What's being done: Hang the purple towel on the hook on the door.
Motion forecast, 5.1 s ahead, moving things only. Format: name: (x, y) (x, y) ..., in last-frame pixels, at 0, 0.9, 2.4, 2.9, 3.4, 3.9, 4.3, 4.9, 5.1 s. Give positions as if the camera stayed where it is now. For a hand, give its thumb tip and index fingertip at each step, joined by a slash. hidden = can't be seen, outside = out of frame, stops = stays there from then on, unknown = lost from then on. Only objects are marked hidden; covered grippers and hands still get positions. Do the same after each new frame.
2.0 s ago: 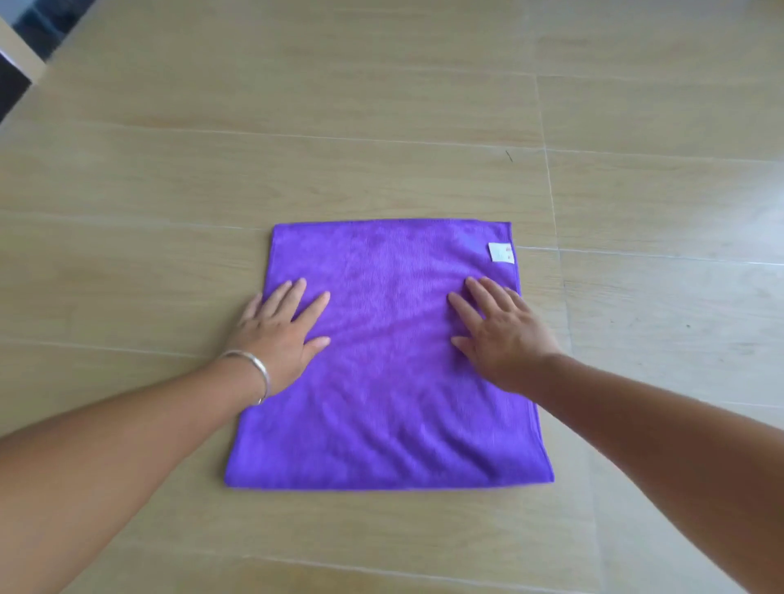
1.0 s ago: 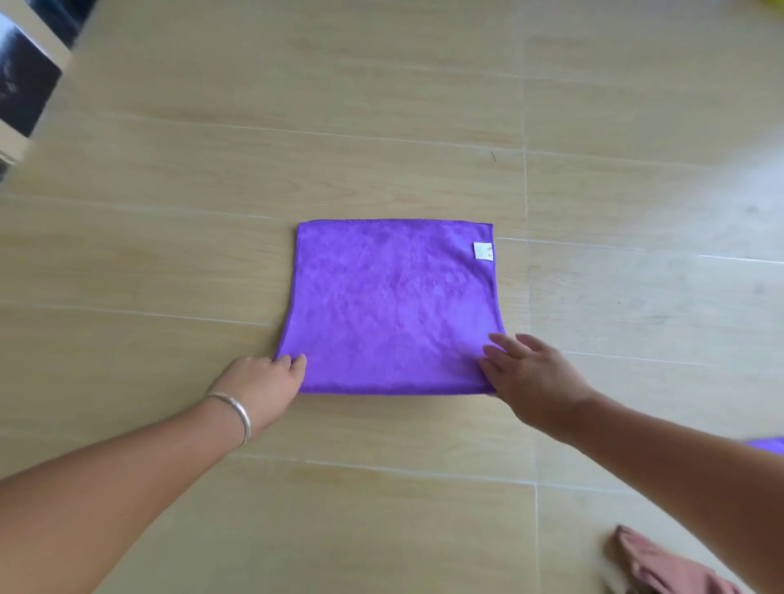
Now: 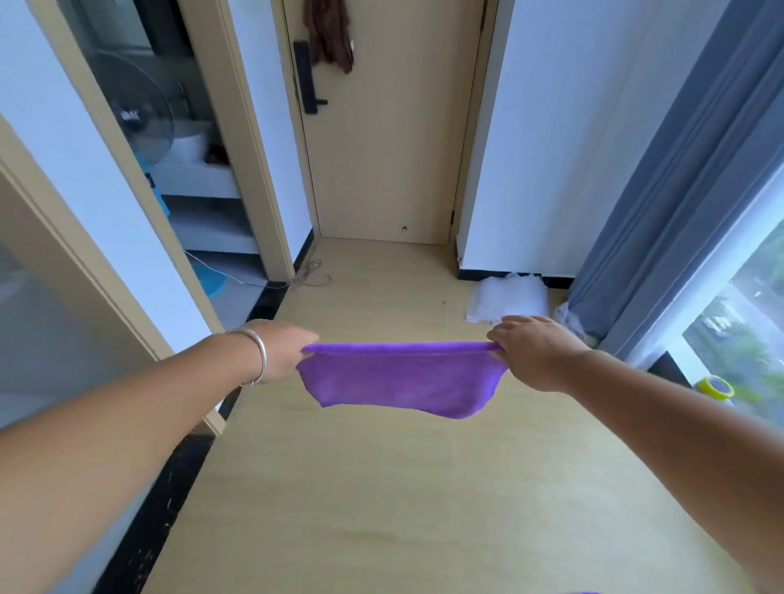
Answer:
purple towel: (402, 380) (466, 204) (383, 86) (402, 51) (396, 63) (360, 39) (349, 46) (364, 35) (365, 30)
left hand: (308, 347)/(297, 357) outside outside outside outside outside outside/(296, 0) outside outside
right hand: (490, 344)/(497, 351) outside outside outside outside outside outside outside outside

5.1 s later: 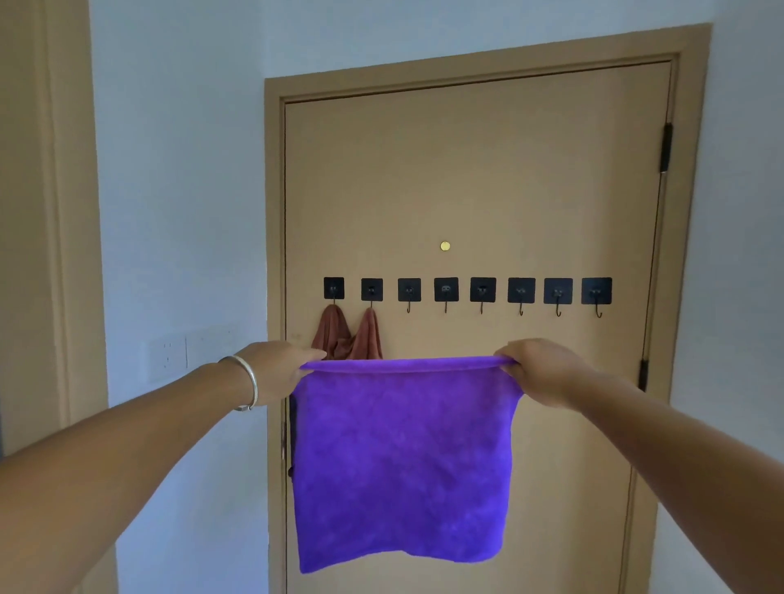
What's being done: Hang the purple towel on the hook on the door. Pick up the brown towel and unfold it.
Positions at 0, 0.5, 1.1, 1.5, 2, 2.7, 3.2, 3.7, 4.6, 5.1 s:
purple towel: (402, 459) (390, 417) (381, 368) (394, 354) (400, 368) (407, 358) (405, 338) hidden hidden hidden
left hand: (313, 369)/(319, 374) (335, 344)/(351, 329) (355, 320)/(374, 303) (364, 306)/(385, 291) (395, 340)/(401, 336) (400, 312)/(406, 306) (499, 331)/(509, 307) (627, 414)/(653, 375) unknown
right hand: (508, 358)/(500, 373) (475, 335)/(458, 337) (434, 325)/(413, 314) (439, 312)/(416, 301) (423, 349)/(418, 327) (455, 324)/(456, 327) (551, 339)/(555, 325) (743, 490)/(759, 450) unknown

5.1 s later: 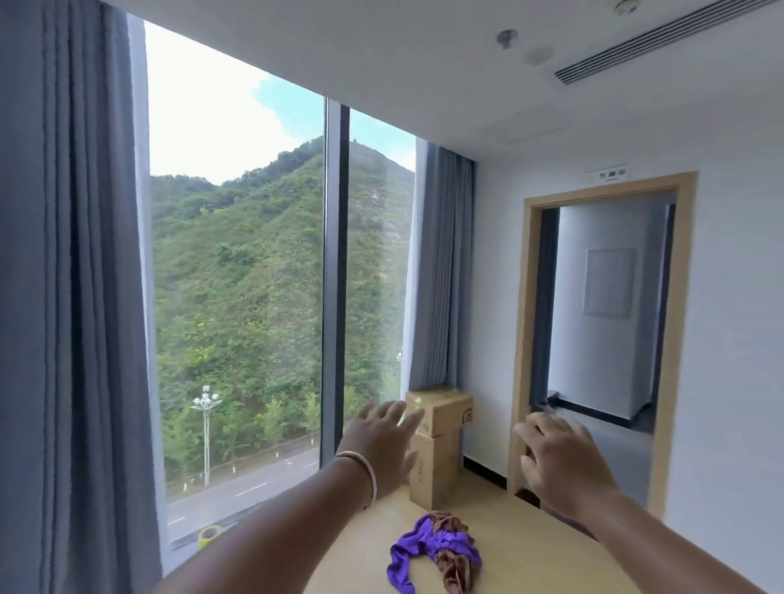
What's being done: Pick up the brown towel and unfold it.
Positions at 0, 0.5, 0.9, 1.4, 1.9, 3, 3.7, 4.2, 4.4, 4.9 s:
left hand: (419, 445)/(421, 401) (534, 449)/(538, 410) (555, 412)/(559, 382) (581, 410)/(587, 384) (642, 408)/(639, 381) (641, 394)/(631, 379) (650, 383)/(639, 369) (607, 378)/(593, 365) (574, 378)/(559, 366) (495, 390)/(479, 384)
right hand: (523, 452)/(512, 429) (641, 478)/(626, 450) (653, 438)/(648, 419) (670, 438)/(665, 422) (698, 424)/(701, 409) (671, 404)/(678, 396) (680, 389)/(680, 381) (628, 380)/(622, 373) (590, 378)/(583, 371) (508, 387)/(497, 382)

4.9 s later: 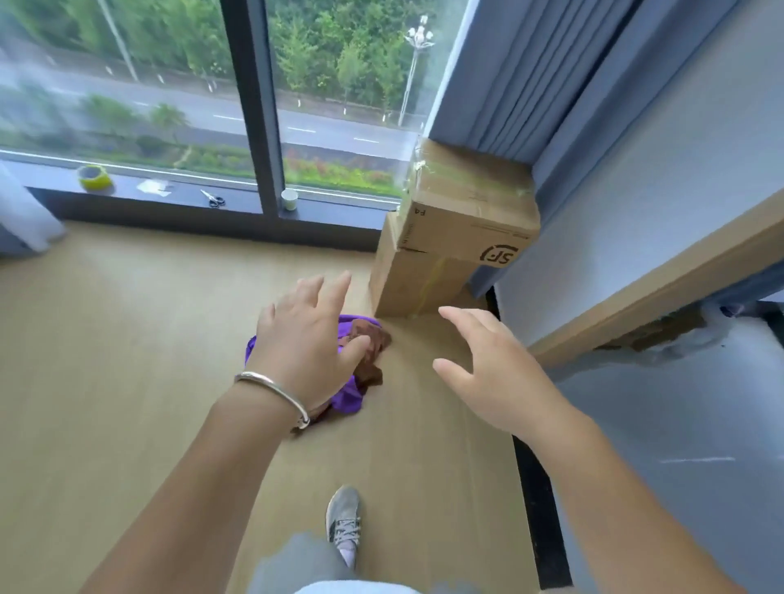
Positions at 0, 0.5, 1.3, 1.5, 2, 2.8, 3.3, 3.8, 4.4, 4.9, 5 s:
purple towel: (347, 322) (347, 322) (347, 322) (266, 346) (295, 335) (87, 433) outside outside outside outside outside
left hand: (368, 329)/(344, 265) (272, 334)/(243, 300) (268, 382)/(249, 370) (261, 374)/(246, 360) (239, 376)/(244, 358) (15, 525)/(13, 539) outside outside outside outside outside
right hand: (437, 355)/(439, 300) (358, 331)/(349, 296) (290, 349)/(277, 338) (274, 344)/(262, 336) (280, 322)/(279, 327) (115, 341)/(107, 349) (205, 500)/(200, 511) (251, 518)/(253, 524) (19, 538)/(12, 556) (178, 519)/(176, 536) (216, 516)/(213, 530)

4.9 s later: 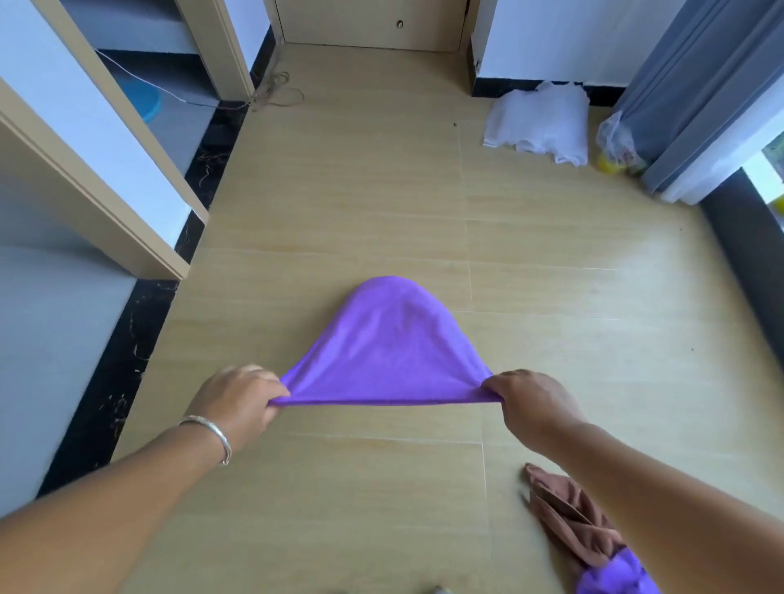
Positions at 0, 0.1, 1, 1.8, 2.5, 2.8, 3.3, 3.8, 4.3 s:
purple towel: (392, 345) (393, 372) (383, 451) (385, 420) (385, 389) (388, 383) (395, 375) outside hidden
left hand: (267, 416)/(280, 411) (264, 479)/(277, 464) (312, 415)/(314, 407) (358, 427)/(358, 403) (329, 434)/(336, 425) (315, 408)/(322, 409) (269, 321)/(286, 327) outside unknown
right hand: (515, 396)/(491, 396) (510, 443)/(486, 440) (443, 404)/(444, 403) (407, 416)/(404, 390) (433, 443)/(421, 427) (453, 418)/(449, 423) (511, 336)/(495, 331) unknown

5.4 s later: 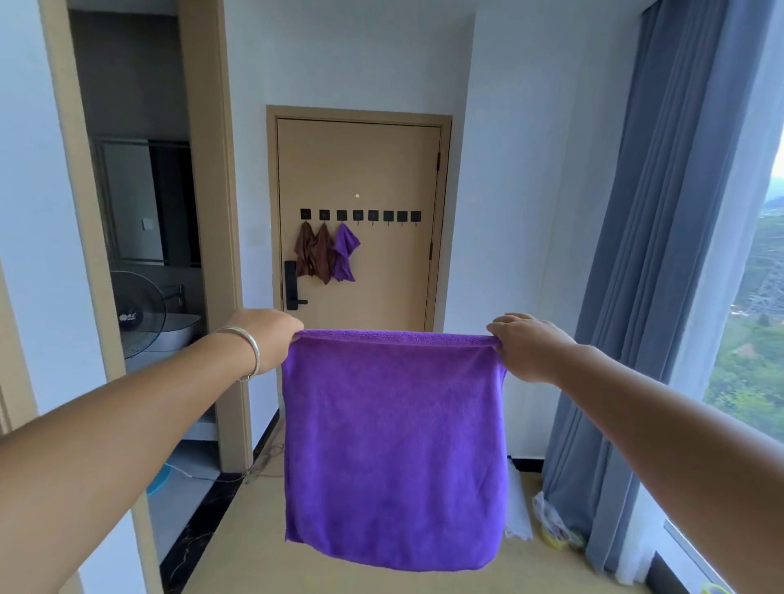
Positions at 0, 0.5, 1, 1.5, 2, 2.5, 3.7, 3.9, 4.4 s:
purple towel: (394, 447) (377, 375) (390, 327) (379, 319) (348, 294) (343, 287) (354, 255) stops
left hand: (281, 327)/(281, 345) (295, 301)/(297, 313) (324, 267)/(326, 277) (325, 271)/(324, 278) (305, 256)/(305, 261) (303, 254)/(303, 259) (330, 227)/(333, 228) (334, 229)/(339, 226) (339, 226)/(347, 221)
right hand: (499, 335)/(492, 341) (455, 308)/(448, 311) (446, 270)/(443, 276) (423, 270)/(422, 277) (388, 257)/(386, 261) (378, 253)/(375, 258) (380, 227)/(374, 227) (378, 227)/(374, 226) (372, 226)/(364, 220)

